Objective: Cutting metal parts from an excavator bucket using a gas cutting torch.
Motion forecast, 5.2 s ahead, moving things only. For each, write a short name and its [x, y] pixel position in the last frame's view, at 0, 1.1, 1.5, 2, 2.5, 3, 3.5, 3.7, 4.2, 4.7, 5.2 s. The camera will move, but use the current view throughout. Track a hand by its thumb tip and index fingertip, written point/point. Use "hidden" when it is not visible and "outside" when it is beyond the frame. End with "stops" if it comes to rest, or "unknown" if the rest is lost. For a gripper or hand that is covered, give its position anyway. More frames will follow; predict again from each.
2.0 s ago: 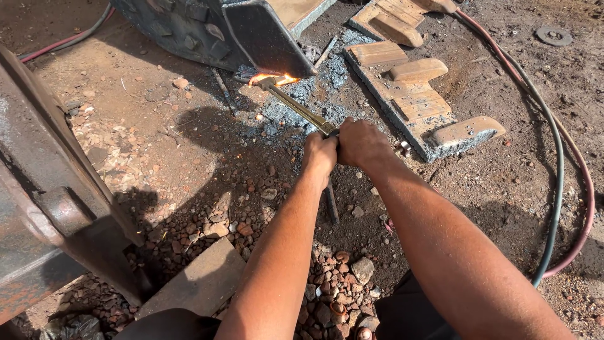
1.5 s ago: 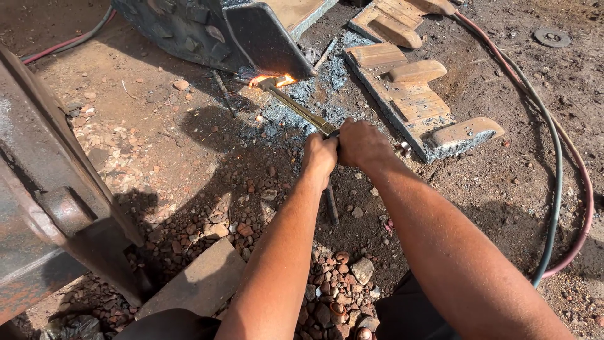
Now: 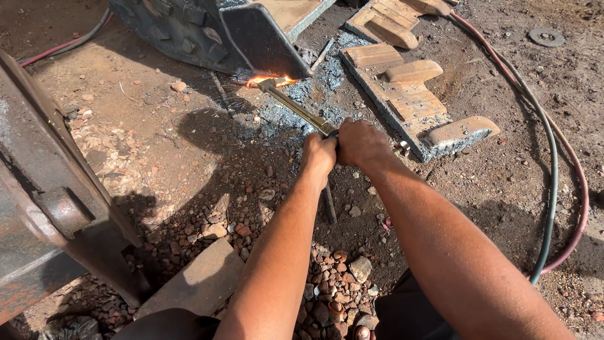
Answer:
brass gas cutting torch: [316, 122] [315, 121] [315, 121] [315, 120] [316, 120] [317, 119] [317, 119] [318, 120] [319, 120] [322, 120] [294, 151]
left hand: [332, 143]/[336, 148] [333, 141]/[332, 145] [333, 140]/[331, 144] [333, 141]/[334, 145] [333, 140]/[332, 144] [333, 141]/[327, 141] [334, 140]/[332, 141] [334, 140]/[332, 142] [336, 140]/[330, 141] [339, 140]/[335, 141] [325, 159]/[326, 161]
right hand: [343, 154]/[354, 136] [341, 152]/[353, 137] [341, 152]/[353, 136] [341, 152]/[354, 136] [341, 152]/[354, 135] [342, 152]/[356, 137] [342, 150]/[356, 135] [343, 153]/[356, 139] [347, 153]/[357, 141] [349, 153]/[361, 140] [331, 188]/[338, 182]

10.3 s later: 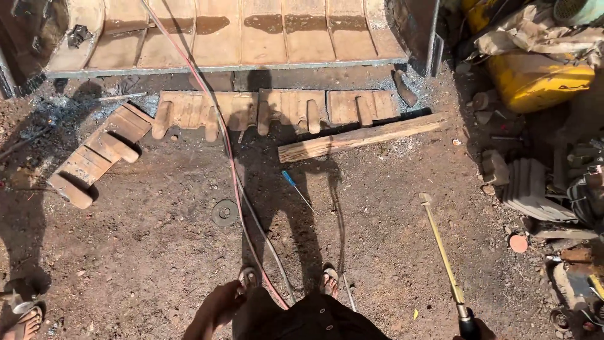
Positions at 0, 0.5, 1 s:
left hand: [249, 295]/[244, 294] [247, 293]/[240, 297] [248, 303]/[239, 306]

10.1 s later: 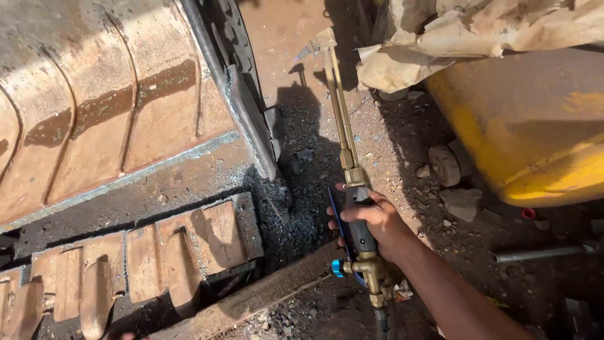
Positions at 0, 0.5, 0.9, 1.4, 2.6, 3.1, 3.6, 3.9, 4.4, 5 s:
brass gas cutting torch: [351, 165] [319, 163] [322, 175] [347, 165] [339, 169] [344, 168] [348, 174] [345, 175] [348, 160] [339, 167]
right hand: [345, 217]/[340, 186] [316, 213]/[308, 187] [319, 213]/[310, 203] [342, 206]/[331, 187] [336, 198]/[328, 198] [338, 194]/[331, 194] [341, 200]/[337, 204] [338, 200]/[335, 204] [339, 187]/[332, 186] [333, 193]/[329, 195]

